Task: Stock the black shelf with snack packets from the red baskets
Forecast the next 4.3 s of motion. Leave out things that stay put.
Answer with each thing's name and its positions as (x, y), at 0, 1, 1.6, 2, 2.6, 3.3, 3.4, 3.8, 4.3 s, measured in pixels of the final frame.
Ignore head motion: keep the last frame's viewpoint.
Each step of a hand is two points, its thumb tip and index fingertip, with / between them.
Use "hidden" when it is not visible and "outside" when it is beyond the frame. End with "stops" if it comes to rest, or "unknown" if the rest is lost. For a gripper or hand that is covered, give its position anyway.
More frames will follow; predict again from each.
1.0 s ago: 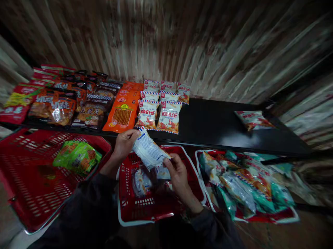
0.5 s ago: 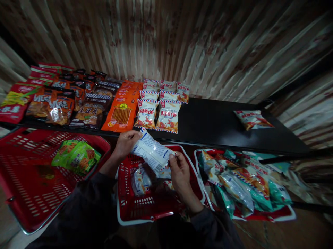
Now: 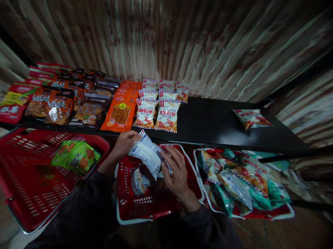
white and orange snack packet with striped edges: (148, 154) (153, 157) (154, 153) (148, 162) (155, 160) (161, 156) (161, 156) (159, 149) (158, 147)
left hand: (141, 136)/(141, 140) (142, 135)/(140, 141) (145, 136)/(142, 139) (145, 139)/(144, 142) (149, 138)/(149, 140) (159, 151)/(161, 149) (159, 150)/(161, 149) (157, 144)/(158, 142) (154, 138)/(154, 138)
right hand: (164, 165)/(161, 153) (158, 169)/(160, 155) (165, 157)/(160, 153) (161, 167)/(156, 153) (160, 161)/(158, 152) (168, 156)/(166, 149) (167, 156)/(166, 149) (167, 156)/(167, 145) (162, 161)/(168, 143)

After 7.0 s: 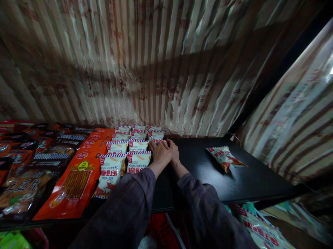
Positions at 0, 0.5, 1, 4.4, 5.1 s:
white and orange snack packet with striped edges: (157, 145) (156, 144) (156, 144) (152, 152) (152, 152)
left hand: (164, 143)/(160, 143) (164, 145)/(159, 143) (165, 146)/(159, 143) (117, 247)/(122, 242) outside
right hand: (164, 143)/(166, 140) (160, 135)/(159, 135) (162, 135)/(162, 134) unknown

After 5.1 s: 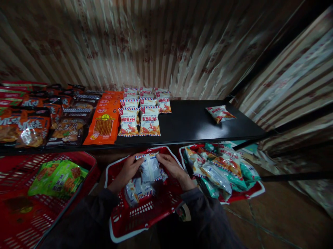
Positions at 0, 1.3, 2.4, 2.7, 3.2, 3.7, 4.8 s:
white and orange snack packet with striped edges: (149, 168) (145, 164) (155, 164) (151, 162) (144, 171) (152, 164) (151, 168)
left hand: (146, 158)/(147, 159) (137, 153)/(139, 163) (137, 150)/(140, 151) (136, 150)/(136, 153) (138, 154)/(137, 157) (148, 164)/(145, 156) (147, 176)/(147, 169)
right hand: (157, 157)/(154, 161) (152, 161)/(153, 151) (163, 158)/(148, 162) (162, 157)/(150, 159) (149, 164)/(145, 161) (157, 155)/(152, 154) (157, 154)/(157, 155)

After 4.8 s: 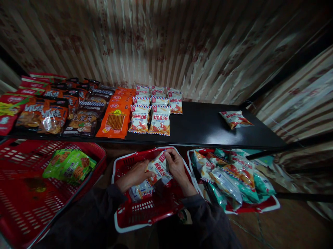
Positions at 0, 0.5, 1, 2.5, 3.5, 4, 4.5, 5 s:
white and orange snack packet with striped edges: (158, 167) (160, 166) (156, 148) (147, 148) (149, 149) (146, 149) (147, 150) (155, 152)
left hand: (153, 174)/(154, 168) (154, 173)/(155, 169) (150, 157)/(150, 152) (144, 144)/(143, 140) (144, 144)/(143, 137) (141, 142)/(141, 136) (142, 142)/(143, 138) (146, 146)/(148, 146)
right hand: (165, 154)/(165, 155) (168, 151)/(168, 153) (170, 154)/(165, 150) (155, 162)/(156, 156) (152, 164)/(153, 163) (154, 165)/(152, 161) (155, 165)/(154, 160) (161, 170)/(162, 170)

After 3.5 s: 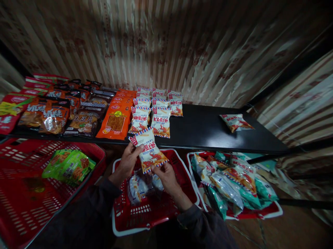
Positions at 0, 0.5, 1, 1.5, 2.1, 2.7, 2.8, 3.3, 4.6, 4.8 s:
white and orange snack packet with striped edges: (148, 150) (145, 151) (146, 151) (154, 154) (153, 155) (146, 154) (146, 155) (156, 168) (163, 163) (163, 162)
left hand: (143, 145)/(142, 138) (141, 143)/(140, 137) (142, 143)/(143, 139) (146, 148)/(147, 148) (144, 148)/(149, 144) (145, 150)/(144, 145) (146, 151)/(145, 145) (156, 165)/(156, 151) (159, 165)/(161, 162) (159, 165)/(160, 162)
right hand: (151, 166)/(152, 165) (153, 166)/(151, 162) (154, 167)/(153, 161) (160, 172)/(161, 171) (156, 173)/(151, 174) (148, 178)/(147, 173) (156, 172)/(157, 165) (167, 157)/(163, 156) (177, 150)/(174, 155) (177, 150)/(175, 156)

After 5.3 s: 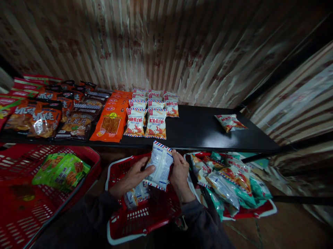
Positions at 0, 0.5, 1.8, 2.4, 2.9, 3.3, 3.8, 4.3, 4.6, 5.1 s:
white and orange snack packet with striped edges: (160, 166) (153, 158) (146, 155) (159, 154) (156, 150) (151, 152) (146, 151) (154, 165) (156, 167) (151, 170)
left hand: (155, 167)/(158, 160) (149, 158)/(151, 153) (135, 150)/(140, 146) (144, 156)/(147, 154) (146, 154)/(144, 152) (144, 151)/(142, 145) (143, 151)/(142, 143) (151, 163)/(150, 150) (152, 166)/(152, 152) (151, 172)/(153, 156)
right hand: (173, 151)/(170, 157) (170, 154)/(164, 148) (141, 179)/(153, 156) (158, 169)/(168, 153) (158, 168)/(156, 161) (156, 163)/(151, 162) (155, 166)/(152, 157) (164, 156)/(159, 155) (165, 154)/(164, 153) (159, 158)/(159, 158)

